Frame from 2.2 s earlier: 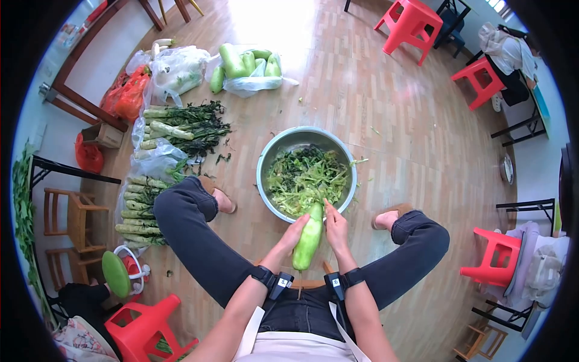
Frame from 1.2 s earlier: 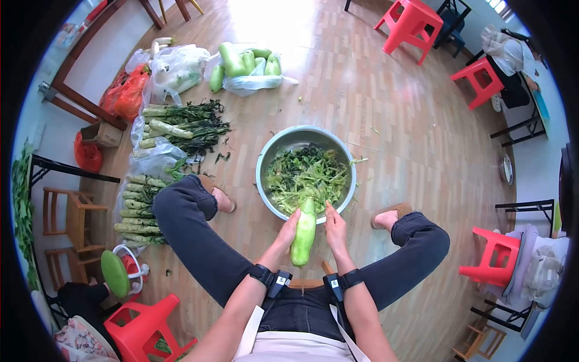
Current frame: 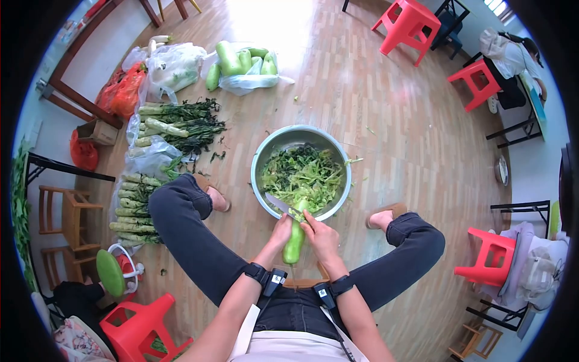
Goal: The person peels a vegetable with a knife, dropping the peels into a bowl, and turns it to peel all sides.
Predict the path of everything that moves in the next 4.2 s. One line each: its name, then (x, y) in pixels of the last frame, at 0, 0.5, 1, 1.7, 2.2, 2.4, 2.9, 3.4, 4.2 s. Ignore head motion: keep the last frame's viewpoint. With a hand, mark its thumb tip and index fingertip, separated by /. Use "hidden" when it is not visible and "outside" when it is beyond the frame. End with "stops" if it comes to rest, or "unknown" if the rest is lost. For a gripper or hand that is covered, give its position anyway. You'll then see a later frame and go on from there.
kitchen knife: (289, 210) (309, 201) (289, 207) (286, 209) (288, 206) (290, 202) (292, 206) (288, 210) (287, 207)
right hand: (302, 227)/(306, 212) (314, 213)/(315, 205) (304, 224)/(306, 210) (300, 225)/(302, 211) (301, 223)/(304, 210) (303, 218)/(308, 207) (307, 226)/(309, 212) (302, 227)/(304, 213) (301, 223)/(304, 209)

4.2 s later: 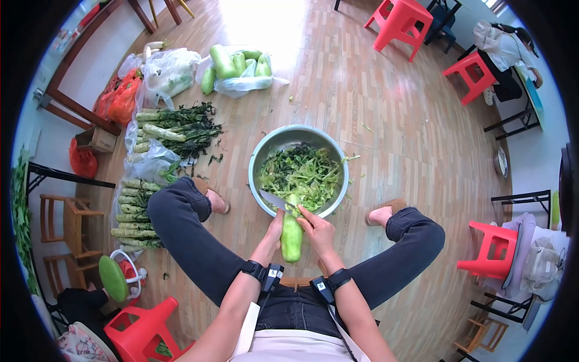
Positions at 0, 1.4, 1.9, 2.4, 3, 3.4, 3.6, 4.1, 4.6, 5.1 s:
kitchen knife: (284, 205) (282, 208) (284, 207) (306, 194) (282, 208) (284, 207) (283, 208) (313, 197) (282, 210) (299, 195)
right hand: (298, 221)/(301, 207) (299, 224)/(301, 209) (301, 222)/(302, 207) (311, 212)/(307, 203) (300, 226)/(299, 211) (300, 225)/(300, 213) (297, 226)/(298, 213) (317, 210)/(318, 202) (300, 226)/(299, 214) (310, 215)/(310, 204)

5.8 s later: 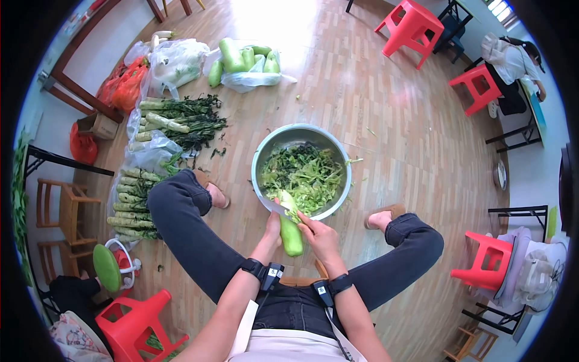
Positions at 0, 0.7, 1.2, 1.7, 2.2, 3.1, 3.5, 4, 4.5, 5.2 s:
kitchen knife: (284, 211) (286, 209) (288, 206) (317, 196) (286, 210) (287, 209) (285, 207) (286, 205) (287, 206) (298, 198)
right hand: (300, 227)/(300, 214) (301, 224)/(303, 210) (304, 222)/(306, 208) (321, 213)/(321, 204) (300, 227)/(303, 211) (304, 227)/(305, 212) (299, 226)/(303, 209) (299, 223)/(304, 208) (300, 222)/(305, 206) (311, 217)/(312, 206)

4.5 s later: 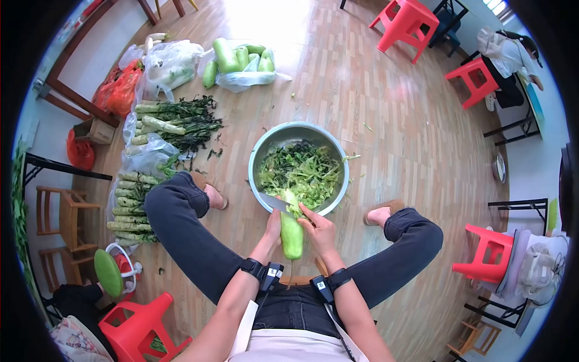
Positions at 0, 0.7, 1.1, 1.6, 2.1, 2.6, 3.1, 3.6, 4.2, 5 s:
kitchen knife: (284, 205) (295, 197) (282, 211) (284, 206) (283, 205) (297, 196) (284, 206) (285, 202) (315, 193) (286, 205)
left hand: (276, 199)/(293, 201) (278, 199)/(295, 205) (277, 200)/(291, 204) (276, 200)/(291, 203) (278, 201)/(294, 203) (279, 200)/(297, 207) (276, 201)/(291, 204) (280, 202)/(294, 204) (278, 201)/(293, 206) (299, 219)/(294, 207)
right hand: (298, 221)/(302, 205) (308, 216)/(309, 204) (300, 228)/(300, 214) (299, 225)/(301, 210) (301, 222)/(303, 207) (309, 212)/(305, 205) (303, 225)/(303, 209) (300, 219)/(303, 205) (319, 208)/(310, 212) (305, 223)/(305, 208)

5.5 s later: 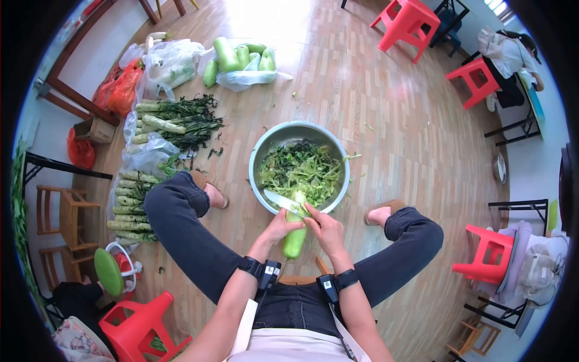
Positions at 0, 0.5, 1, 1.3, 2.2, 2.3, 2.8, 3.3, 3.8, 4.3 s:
kitchen knife: (289, 204) (306, 195) (288, 205) (284, 202) (311, 187) (308, 190) (283, 200) (289, 195) (312, 190) (292, 203)
left hand: (304, 225)/(299, 207) (301, 221)/(289, 199) (305, 223)/(301, 208) (301, 221)/(295, 206) (304, 225)/(292, 202) (300, 220)/(289, 203) (295, 214)/(292, 205) (301, 218)/(294, 205) (303, 222)/(295, 206) (300, 214)/(296, 205)
right hand: (307, 221)/(308, 205) (314, 213)/(316, 200) (306, 222)/(308, 205) (301, 219)/(304, 202) (315, 201)/(309, 198) (318, 204)/(315, 195) (300, 218)/(301, 204) (302, 211)/(303, 200) (321, 202)/(312, 214) (311, 222)/(309, 211)

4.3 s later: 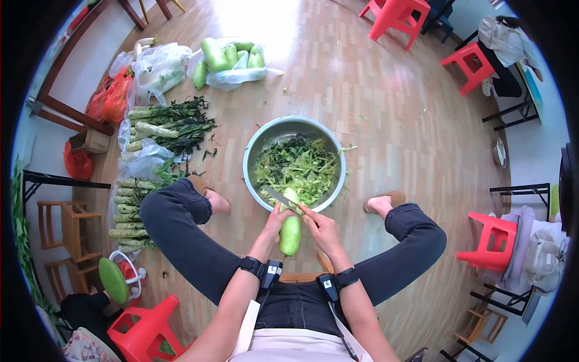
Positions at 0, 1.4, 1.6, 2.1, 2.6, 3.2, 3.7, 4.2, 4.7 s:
kitchen knife: (286, 201) (280, 200) (282, 200) (307, 188) (282, 199) (310, 188) (282, 202) (283, 200) (303, 188)
left hand: (295, 212)/(291, 203) (294, 216)/(289, 204) (298, 217)/(292, 204) (300, 219)/(288, 201) (298, 221)/(287, 204) (306, 229)/(293, 205) (295, 216)/(289, 203) (299, 221)/(291, 203) (299, 220)/(287, 201)
right hand: (306, 219)/(304, 208) (300, 217)/(300, 202) (301, 217)/(301, 202) (316, 205)/(317, 193) (299, 217)/(301, 202) (313, 202)/(314, 193) (301, 220)/(301, 205) (301, 219)/(301, 203) (315, 205)/(317, 193)

